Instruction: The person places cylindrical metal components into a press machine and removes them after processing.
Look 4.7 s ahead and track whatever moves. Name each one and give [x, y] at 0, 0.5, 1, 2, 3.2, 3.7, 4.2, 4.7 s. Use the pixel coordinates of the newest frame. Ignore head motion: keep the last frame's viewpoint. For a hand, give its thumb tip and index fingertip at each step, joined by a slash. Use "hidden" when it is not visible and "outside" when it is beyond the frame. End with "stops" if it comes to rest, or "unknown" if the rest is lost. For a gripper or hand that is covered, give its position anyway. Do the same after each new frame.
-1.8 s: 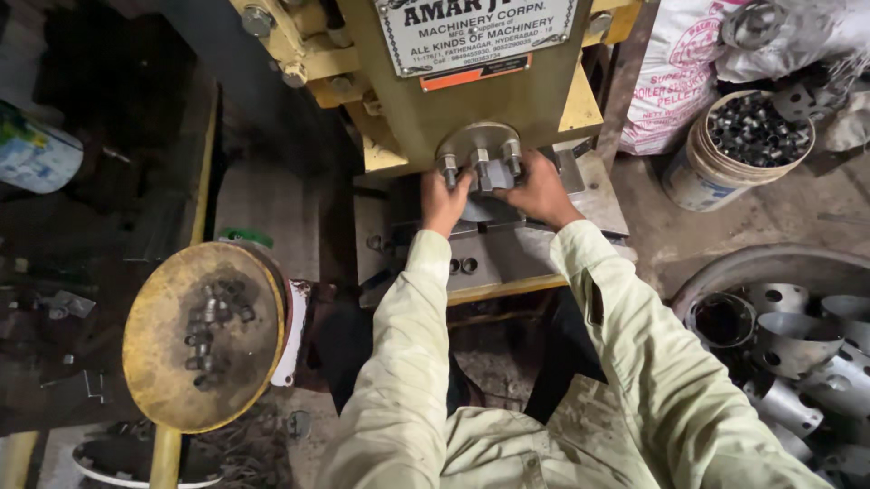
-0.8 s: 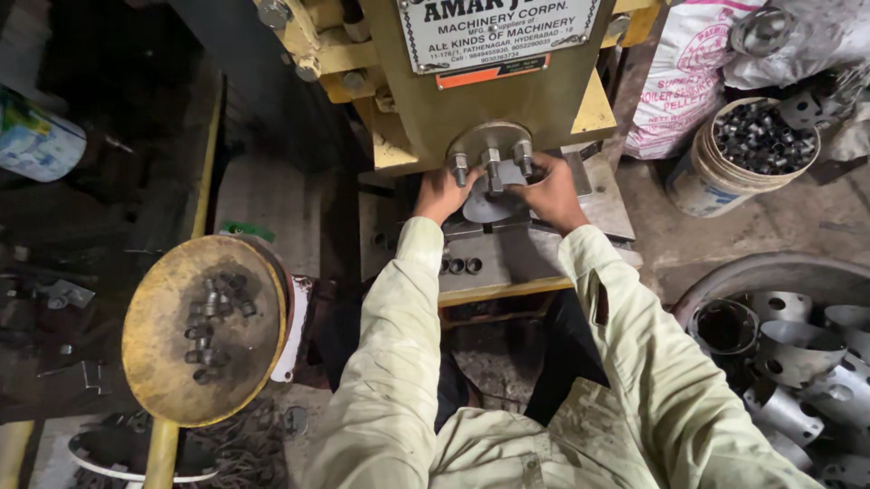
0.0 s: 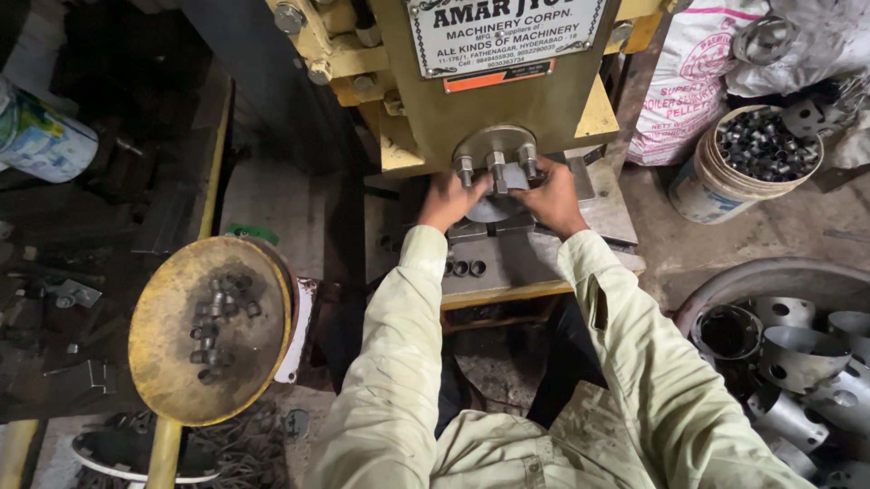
perforated metal cylinder housing: [499, 192] [498, 190] [498, 191] [485, 269] [495, 186] stops
left hand: [491, 180]/[475, 163] [486, 202]/[455, 160] [486, 202]/[464, 168] [265, 320]/[235, 311] [472, 182]/[460, 173] [484, 175]/[456, 175] [479, 180]/[461, 171] [485, 177]/[471, 167]
right hand: [510, 191]/[514, 171] [511, 188]/[514, 170] [511, 191]/[515, 174] [508, 294]/[513, 242] [507, 195]/[514, 177] [506, 197]/[510, 178] [503, 195]/[520, 167] [507, 194]/[521, 168]

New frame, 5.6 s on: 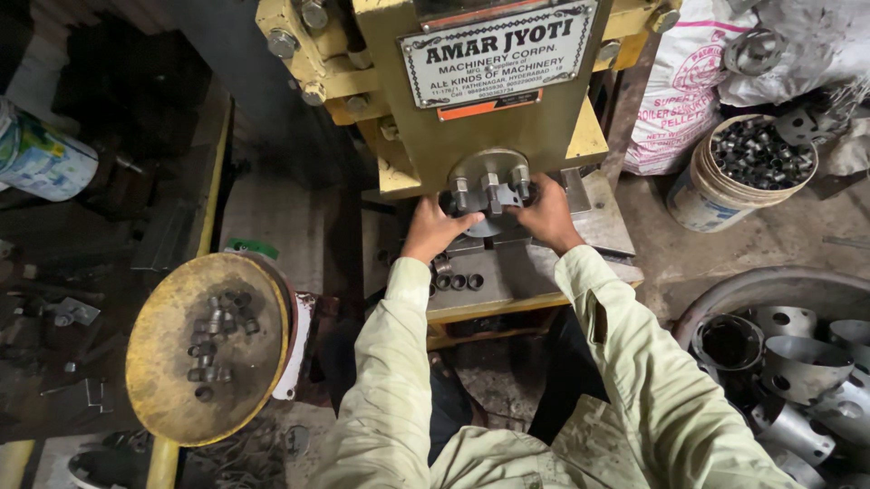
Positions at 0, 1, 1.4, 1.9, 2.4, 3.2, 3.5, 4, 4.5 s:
perforated metal cylinder housing: [492, 206] [486, 265] [499, 274] [496, 249] [490, 203] stops
small metal bushing: [204, 394] [204, 394] [205, 390] [292, 317] [442, 234] [454, 197] [456, 193] hidden hidden
left hand: [481, 217]/[452, 177] [357, 279]/[327, 250] [253, 374]/[232, 358] [302, 318]/[291, 304] [463, 245]/[449, 221] [477, 190]/[464, 191] [480, 192]/[458, 192] [476, 193]/[455, 197] [473, 199]/[469, 188]
right hand: [507, 210]/[520, 186] [498, 288]/[516, 240] [516, 298]/[528, 249] [518, 273]/[527, 220] [500, 216]/[512, 192] [506, 211]/[514, 182] [499, 213]/[509, 185] [499, 214]/[508, 185] [504, 212]/[520, 177]

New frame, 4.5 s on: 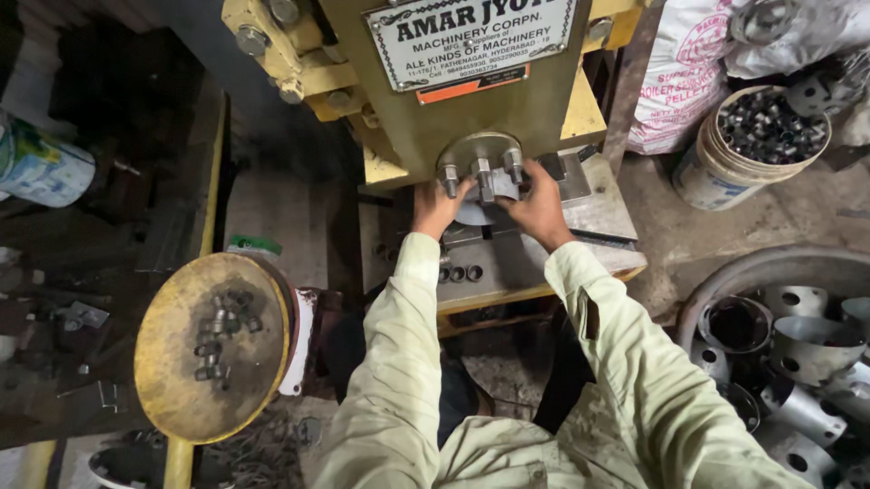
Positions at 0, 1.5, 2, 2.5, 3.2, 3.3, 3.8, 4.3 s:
perforated metal cylinder housing: [485, 196] [487, 198] [485, 228] [487, 290] [552, 277] [558, 274] [523, 233] [493, 198]
left hand: [468, 189]/[463, 178] [478, 209]/[452, 173] [470, 254]/[443, 202] [256, 326]/[227, 325] [214, 377]/[195, 394] [241, 382]/[228, 385] [285, 327]/[267, 319] [452, 218]/[437, 194]
right hand: [497, 201]/[512, 166] [498, 201]/[504, 177] [497, 252]/[517, 190] [506, 310]/[509, 257] [575, 291]/[585, 244] [575, 289]/[589, 246] [540, 255]/[555, 210] [506, 198]/[517, 174]

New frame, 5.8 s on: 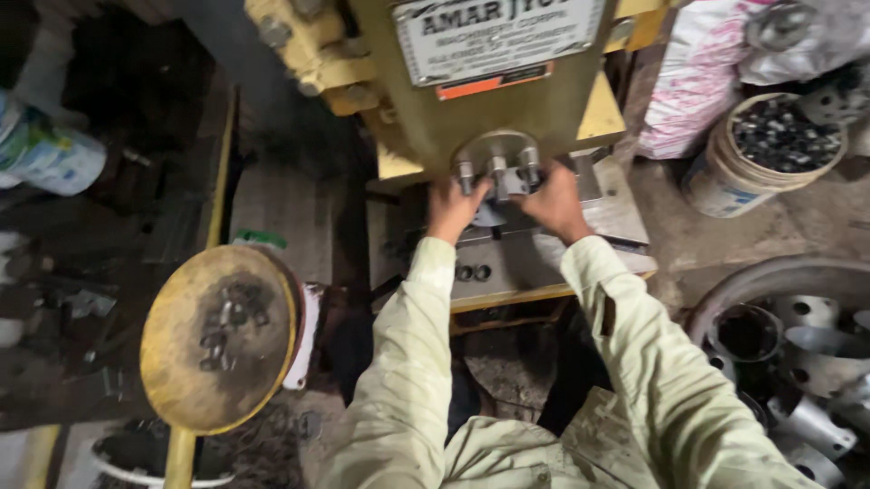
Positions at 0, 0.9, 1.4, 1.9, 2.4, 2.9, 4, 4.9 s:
perforated metal cylinder housing: [499, 194] [499, 194] [505, 195] [504, 195] [494, 214] [714, 314] hidden hidden
perforated metal cylinder housing: [822, 360] [822, 360] [822, 360] [822, 360] [822, 360] [822, 360] [822, 360] [786, 328]
left hand: [488, 182]/[456, 169] [488, 207]/[466, 169] [489, 204]/[462, 172] [488, 203]/[457, 161] [479, 235]/[459, 188] [290, 299]/[265, 284] [250, 358]/[234, 359] [369, 334]/[358, 316]
right hand: [511, 198]/[527, 171] [516, 192]/[529, 168] [530, 192]/[537, 176] [530, 193]/[537, 160] [524, 230]/[534, 177] [704, 339]/[722, 312] outside [811, 341]/[807, 336]

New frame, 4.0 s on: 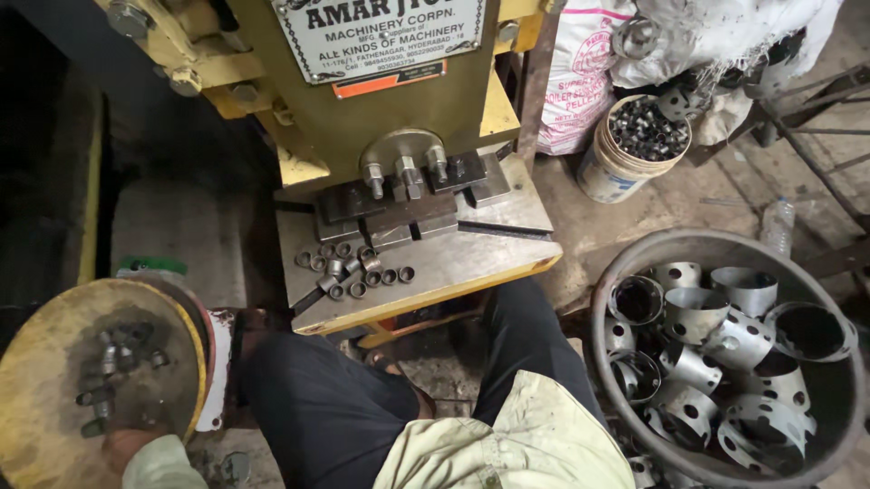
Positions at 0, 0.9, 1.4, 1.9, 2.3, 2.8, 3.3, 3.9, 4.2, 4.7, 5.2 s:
perforated metal cylinder housing: [695, 315] [663, 289] [470, 293] [415, 291] [441, 374] [438, 214] [414, 207] [412, 202] stops
small metal bushing: hidden [277, 346] [391, 296] [366, 286] [438, 311] [371, 237] [362, 192] [364, 191] [363, 188] hidden hidden
left hand: [150, 408]/[128, 413] [295, 355]/[280, 338] [403, 306]/[391, 278] [370, 286]/[362, 269] [423, 303]/[430, 290] [382, 242]/[370, 219] [381, 202]/[362, 187] [387, 181]/[386, 178] [395, 179]/[384, 174] [398, 183]/[373, 177] [400, 186]/[383, 177]
right hand: [797, 387]/[828, 370] [681, 296]/[678, 293] [500, 312]/[500, 253] [433, 315]/[434, 268] [451, 375]/[445, 314] [448, 247]/[457, 198] [416, 214]/[427, 184] [427, 201]/[439, 174] stops

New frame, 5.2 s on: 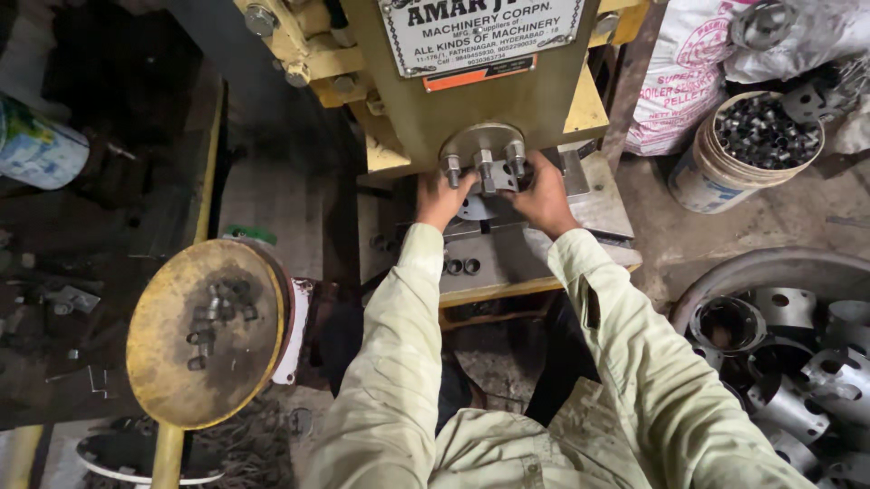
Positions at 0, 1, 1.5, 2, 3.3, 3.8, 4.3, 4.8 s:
perforated metal cylinder housing: [488, 189] [488, 191] [487, 191] [496, 228] [519, 266] [489, 188] stops
small metal bushing: hidden [445, 187] [444, 188] hidden [474, 249] hidden hidden hidden
small metal bushing: hidden hidden hidden hidden hidden [439, 208] [449, 181] hidden
left hand: [476, 177]/[460, 167] [475, 201]/[443, 157] [473, 201]/[446, 166] [464, 252]/[439, 195] [277, 294]/[271, 291] [442, 208]/[432, 191] [477, 171]/[457, 173] [476, 174]/[460, 175]
right hand: [498, 193]/[512, 163] [503, 193]/[515, 165] [501, 193]/[513, 167] [497, 251]/[519, 202] [538, 291]/[553, 241] [504, 198]/[511, 161] stops

